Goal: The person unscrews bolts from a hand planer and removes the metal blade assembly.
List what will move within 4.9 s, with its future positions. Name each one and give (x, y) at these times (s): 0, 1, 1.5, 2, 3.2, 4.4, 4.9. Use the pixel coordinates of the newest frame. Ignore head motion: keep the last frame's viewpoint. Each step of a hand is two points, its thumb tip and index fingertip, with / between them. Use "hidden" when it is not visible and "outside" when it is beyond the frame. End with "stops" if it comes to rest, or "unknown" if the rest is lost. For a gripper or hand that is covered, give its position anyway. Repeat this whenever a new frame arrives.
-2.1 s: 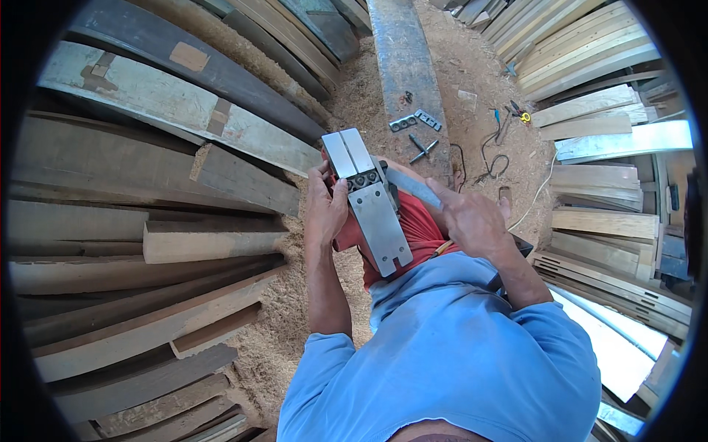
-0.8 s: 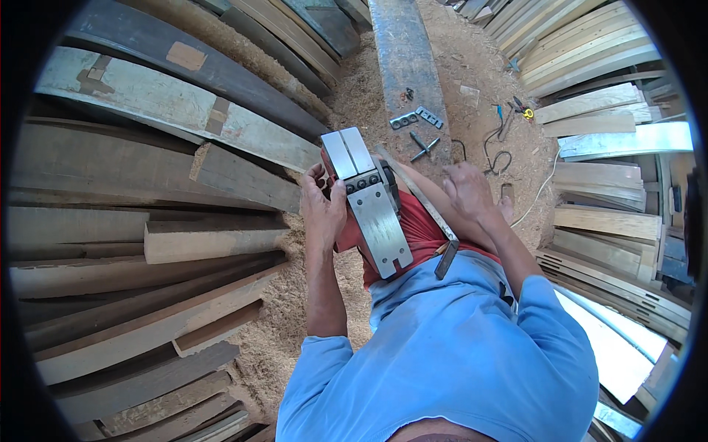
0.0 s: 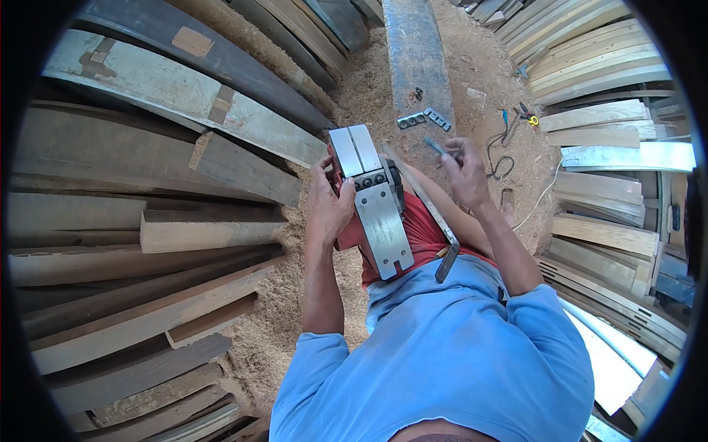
T-handle socket wrench: (441, 150) (399, 173) stops
right hand: (442, 158)/(440, 152) (412, 186)/(399, 165) (407, 186)/(395, 167) (407, 185)/(396, 167) (408, 185)/(400, 169) (406, 184)/(400, 173) (397, 184)/(396, 178)

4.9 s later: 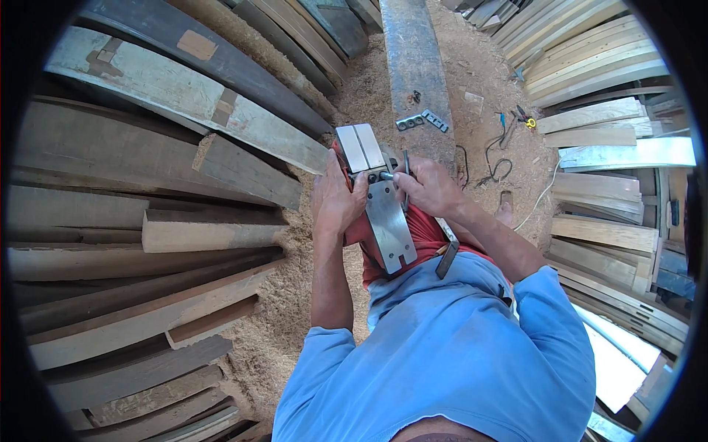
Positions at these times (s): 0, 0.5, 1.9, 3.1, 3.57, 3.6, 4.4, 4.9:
T-handle socket wrench: (400, 177) (394, 180) (411, 169) (428, 157) (405, 167) (402, 172) (379, 188) (444, 149)
left hand: (363, 177)/(327, 151) (363, 177)/(327, 151) (345, 174)/(324, 156) (337, 179)/(328, 165) (347, 175)/(332, 158) (348, 175)/(333, 158) (355, 175)/(339, 158) (346, 182)/(346, 164)
right hand: (397, 182)/(396, 177) (406, 187)/(396, 177) (414, 174)/(412, 166) (431, 166)/(429, 160) (419, 167)/(412, 159) (414, 172)/(406, 163) (387, 193)/(388, 185) (441, 153)/(438, 144)

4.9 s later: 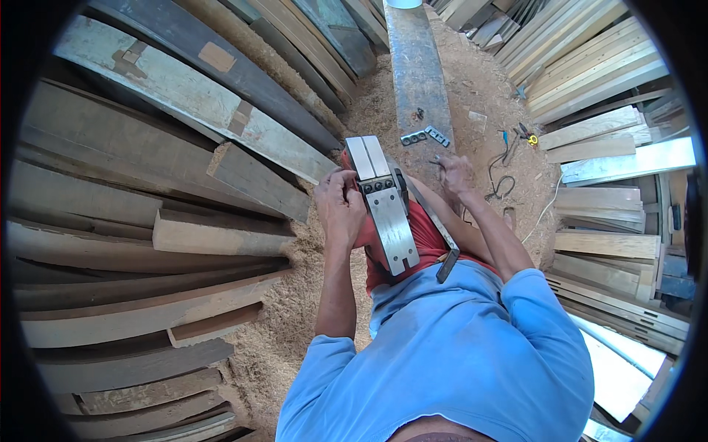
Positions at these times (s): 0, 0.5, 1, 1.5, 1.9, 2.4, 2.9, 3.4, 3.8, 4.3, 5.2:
metal try square with dark handle: (435, 220) (446, 219) (519, 220) (451, 212) (441, 221) (452, 221) (440, 218) (442, 216) (440, 220) (421, 229) (380, 241)
T-handle socket wrench: (438, 164) (434, 179) stops
right hand: (436, 169)/(433, 161) (448, 272)/(435, 268) (467, 243)/(462, 226) (463, 231)/(459, 220) (442, 250)/(440, 240) (440, 253)/(434, 248) (440, 250)/(434, 246) (438, 249)/(433, 246) (438, 249)/(433, 245) (431, 254)/(424, 248) (435, 258)/(430, 251)

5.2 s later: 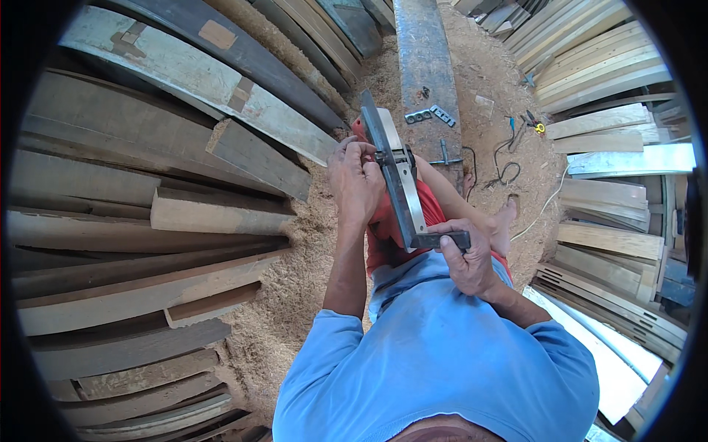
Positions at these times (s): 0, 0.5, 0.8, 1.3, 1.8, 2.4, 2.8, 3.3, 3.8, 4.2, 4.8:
metal try square with dark handle: (393, 182) (391, 183) (390, 182) (409, 172) (407, 178) (405, 178) (415, 177) (415, 176) (415, 176) (414, 176) (417, 169)
left hand: (365, 165)/(367, 151) (366, 167)/(373, 159) (365, 168)/(374, 162) (361, 165)/(362, 153) (363, 156)/(350, 146) (365, 157)/(348, 138) (377, 156)/(359, 134) (377, 158)/(360, 135) (377, 156)/(360, 133) (373, 159)/(359, 133) (365, 166)/(367, 147)
right hand: (443, 238)/(438, 229) (443, 237)/(437, 229) (441, 238)/(435, 230) (458, 222)/(450, 216) (455, 223)/(448, 218) (454, 223)/(446, 219) (463, 220)/(455, 216) (466, 218)/(456, 215) (465, 218)/(457, 214) (464, 218)/(455, 213) (467, 205)/(461, 200)

